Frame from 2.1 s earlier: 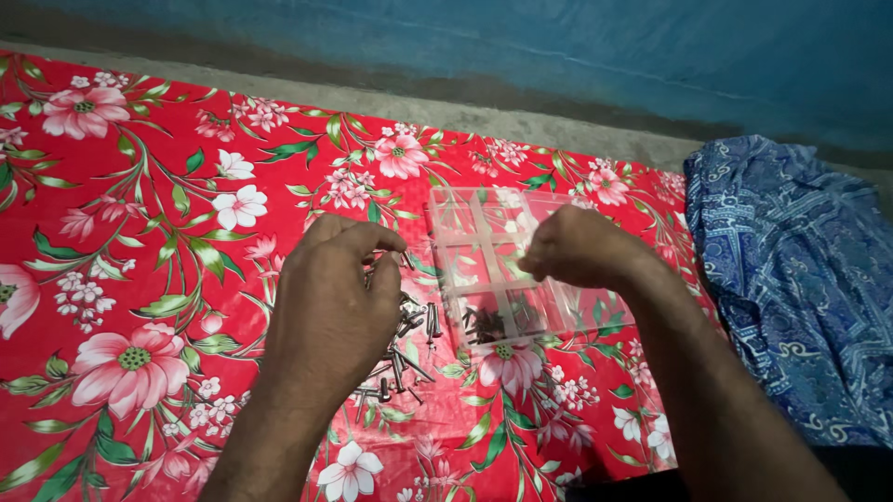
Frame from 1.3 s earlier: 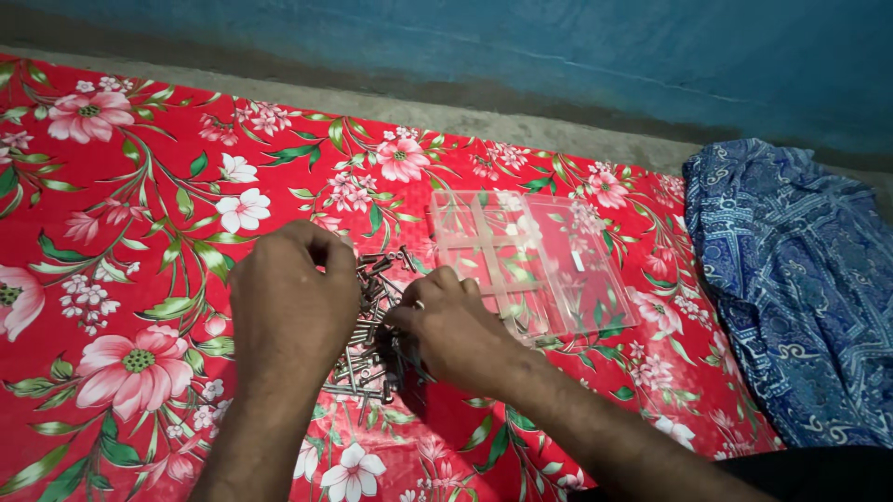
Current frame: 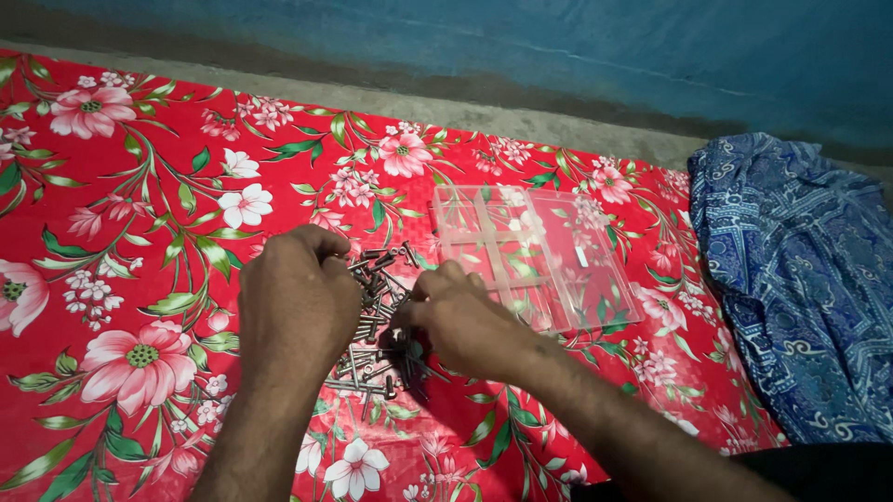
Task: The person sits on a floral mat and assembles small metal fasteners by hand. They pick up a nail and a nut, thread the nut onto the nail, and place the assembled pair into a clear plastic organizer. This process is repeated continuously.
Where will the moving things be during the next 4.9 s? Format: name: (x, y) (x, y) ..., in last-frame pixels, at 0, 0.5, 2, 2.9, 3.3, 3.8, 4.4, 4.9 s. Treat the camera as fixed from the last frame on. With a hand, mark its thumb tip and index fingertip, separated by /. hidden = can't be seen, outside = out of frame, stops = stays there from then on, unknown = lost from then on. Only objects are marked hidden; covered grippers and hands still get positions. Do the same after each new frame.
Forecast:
small metal nail: hidden hidden (402, 301) (425, 265) (425, 260) hidden hidden (436, 258)
left hand: (330, 260)/(340, 250) (327, 261)/(337, 254) (362, 270)/(364, 256) (415, 274)/(415, 260) (418, 265)/(420, 251) (420, 274)/(435, 249) (420, 275)/(432, 252) (422, 282)/(433, 232)
right hand: (435, 331)/(396, 326) (444, 331)/(413, 329) (408, 321)/(398, 300) (436, 262)/(419, 257) (433, 275)/(416, 266) (433, 273)/(428, 262) (435, 275)/(435, 260) (447, 256)/(432, 265)

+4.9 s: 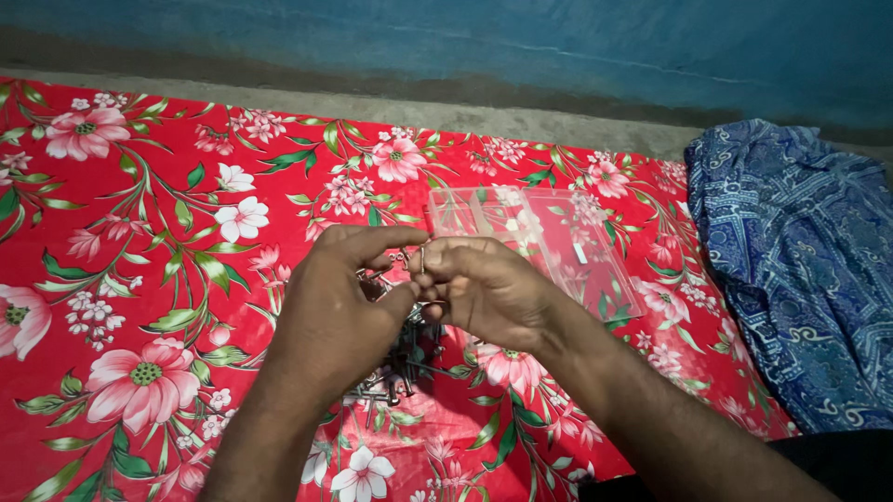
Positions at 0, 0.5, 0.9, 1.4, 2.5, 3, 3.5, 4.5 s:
small metal nail: (424, 261) (422, 264) (422, 260) hidden (410, 271) (522, 278) (528, 308) hidden
left hand: (410, 286)/(418, 234) (421, 287)/(417, 238) (420, 280)/(411, 240) (415, 285)/(411, 242) (399, 306)/(395, 261) (360, 284)/(356, 273) (355, 291)/(354, 286) (285, 294)/(295, 275)
right hand: (435, 258)/(421, 268) (434, 256)/(420, 265) (432, 250)/(410, 261) (424, 256)/(415, 265) (413, 283)/(424, 281) (531, 283)/(523, 271) (541, 297)/(536, 289) (395, 371)/(335, 351)

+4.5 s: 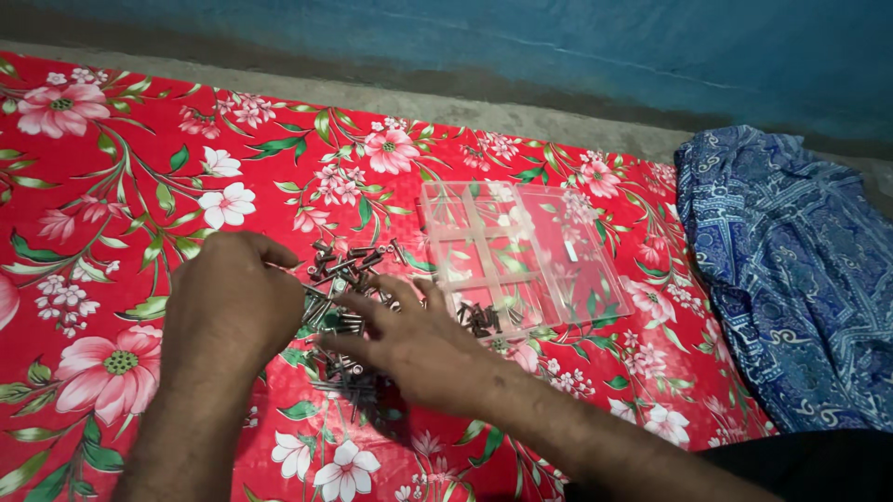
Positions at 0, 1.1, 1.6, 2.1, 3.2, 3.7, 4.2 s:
small metal nail: hidden hidden hidden (372, 290) (399, 264) (404, 264) hidden
left hand: (271, 282)/(283, 263) (308, 274)/(302, 279) (313, 278)/(307, 280) (323, 276)/(321, 271) (393, 294)/(388, 233) stops
right hand: (382, 364)/(321, 342) (396, 335)/(381, 329) (396, 355)/(373, 342) (382, 299)/(375, 287) (412, 260)/(399, 266) (418, 250)/(392, 261) (411, 257)/(394, 263)

